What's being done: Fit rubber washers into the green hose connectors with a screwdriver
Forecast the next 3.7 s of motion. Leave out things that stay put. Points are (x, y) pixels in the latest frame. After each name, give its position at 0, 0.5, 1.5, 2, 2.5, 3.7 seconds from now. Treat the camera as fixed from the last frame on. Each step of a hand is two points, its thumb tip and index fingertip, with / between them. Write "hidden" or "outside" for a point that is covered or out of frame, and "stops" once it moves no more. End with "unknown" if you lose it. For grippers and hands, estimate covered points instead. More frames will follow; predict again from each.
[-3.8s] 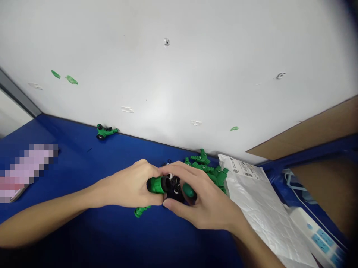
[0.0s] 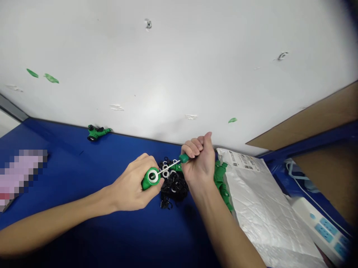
green and black screwdriver: (183, 159) (178, 158) (187, 189) (253, 183) (241, 167) (232, 150)
green Y-shaped hose connector: (149, 180) (149, 183) (164, 198) (220, 170) (213, 172) hidden
green Y-shaped hose connector: (98, 132) (98, 132) (98, 132) (98, 132) (98, 134) (163, 140)
black threaded collar: (91, 138) (91, 138) (91, 138) hidden hidden (170, 147)
white washer: (153, 176) (162, 176) hidden hidden hidden hidden
left hand: (160, 178)/(155, 181) (160, 181)/(154, 183) (172, 211)/(167, 190) (119, 140)/(115, 133) (108, 137)/(106, 136) (163, 140)/(154, 120)
right hand: (217, 123)/(204, 145) (190, 125)/(192, 146) (165, 188)/(159, 181) (229, 158)/(226, 165) (225, 159)/(226, 157) (227, 140)/(221, 119)

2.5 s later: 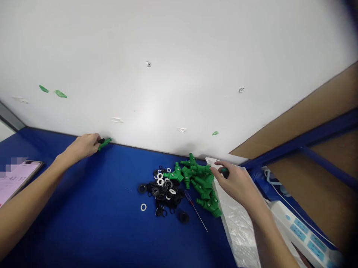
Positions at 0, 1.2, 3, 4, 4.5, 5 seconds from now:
green and black screwdriver: (224, 173) (210, 155) hidden (210, 176) (211, 164) (177, 179)
green Y-shaped hose connector: (103, 143) (168, 143) (158, 146) (140, 157) (153, 168) (144, 169)
black threaded collar: hidden (170, 151) (161, 152) (149, 154) (164, 166) (154, 164)
white washer: hidden (165, 154) (153, 159) (178, 167) hidden hidden
left hand: (107, 146)/(105, 145) (160, 148)/(152, 132) (149, 158)/(157, 155) (159, 166)/(159, 164) (165, 176)/(168, 167) (158, 173)/(164, 171)
right hand: (211, 166)/(212, 165) (207, 148)/(202, 133) unknown

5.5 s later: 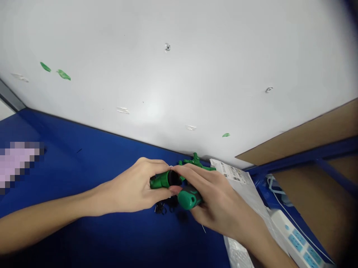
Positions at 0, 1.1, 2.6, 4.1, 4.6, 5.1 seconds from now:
green and black screwdriver: (189, 198) (194, 206) (216, 190) (208, 194) (216, 183) (210, 173)
white washer: hidden hidden (171, 181) (168, 171) (172, 179) (172, 175)
left hand: (176, 186)/(173, 189) (178, 196)/(176, 193) (175, 189)/(182, 179) (167, 176)/(175, 169) (176, 187)/(181, 179) (180, 184)/(181, 173)
right hand: (186, 188)/(171, 181) (181, 196)/(169, 180) unknown

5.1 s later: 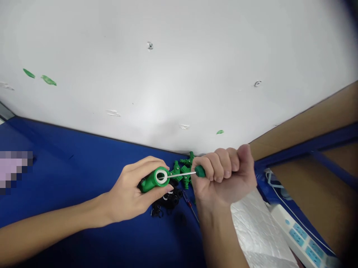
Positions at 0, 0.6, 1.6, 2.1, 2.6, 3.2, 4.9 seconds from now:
green and black screwdriver: (200, 172) (202, 170) (196, 170) (200, 161) (185, 167) (219, 165) (206, 179)
green Y-shaped hose connector: (153, 180) (153, 181) (145, 163) (149, 159) (158, 162) (150, 171) (151, 190)
white washer: (162, 176) (161, 174) (173, 187) hidden hidden hidden hidden
left hand: (170, 185)/(170, 174) (169, 184)/(168, 172) (160, 169)/(160, 163) (160, 162)/(161, 154) (161, 171)/(158, 155) (157, 157)/(161, 154) (149, 201)/(171, 168)
right hand: (247, 145)/(235, 172) (249, 145)/(236, 171) (209, 142)/(214, 160) (182, 158)/(184, 160) (160, 163)/(164, 164) (240, 145)/(220, 154) (171, 178)/(180, 179)

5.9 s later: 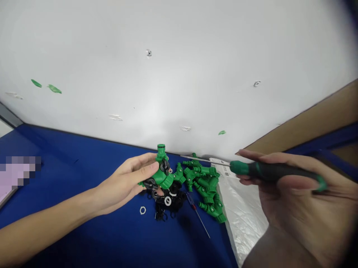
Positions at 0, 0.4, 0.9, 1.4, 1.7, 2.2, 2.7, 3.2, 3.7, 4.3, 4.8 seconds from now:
green and black screwdriver: (257, 170) (218, 194) (219, 207) (219, 210) (219, 210) (217, 206) (216, 213) (198, 207) (195, 208) (218, 216) (201, 208)
green Y-shaped hose connector: (159, 173) (161, 185) (165, 183) (164, 186) (165, 186) (165, 183) (165, 189) (164, 185) (165, 184) (165, 187) (165, 181)
left hand: (163, 164)/(172, 165) (167, 172)/(175, 171) (169, 177)/(178, 170) (171, 179)/(181, 185) (170, 179)/(178, 185) (172, 174)/(180, 184) (173, 183)/(178, 182) (172, 182)/(173, 176) (171, 181)/(172, 179) (173, 187)/(169, 196) (174, 179)/(168, 188)
right hand: (277, 173)/(261, 163) (213, 192)/(215, 185) (214, 208)/(206, 187) (221, 212)/(211, 190) (221, 211)/(212, 191) (212, 202)/(202, 189) (211, 213)/(201, 195) (195, 207)/(185, 195) (191, 207)/(182, 195) (214, 217)/(202, 200) (198, 211)/(190, 191)

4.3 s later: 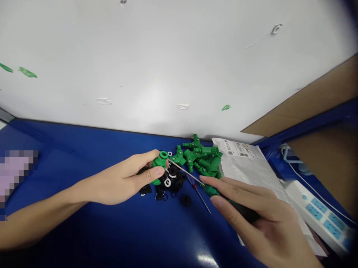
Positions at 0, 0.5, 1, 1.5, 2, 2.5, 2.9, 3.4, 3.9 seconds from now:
green and black screwdriver: (216, 194) (198, 187) (185, 186) (189, 187) (202, 193) (202, 197) (205, 198) (183, 191) (179, 192)
green Y-shaped hose connector: (158, 168) (157, 163) (158, 173) (156, 168) (155, 158) (149, 170) (150, 171) (152, 171) (156, 172)
left hand: (166, 168)/(164, 177) (166, 159)/(162, 169) (167, 156)/(179, 168) (167, 158)/(170, 169) (165, 155)/(166, 160) (167, 159)/(170, 158) (167, 161)/(162, 166) (166, 157)/(163, 161) (165, 160)/(163, 159)
right hand: (212, 196)/(199, 179) (195, 190)/(185, 171) (186, 190)/(181, 171) (187, 191)/(181, 173) (199, 196)/(190, 174) (202, 200)/(190, 177) (202, 199)/(191, 178) (183, 194)/(179, 173) (175, 192)/(168, 176)

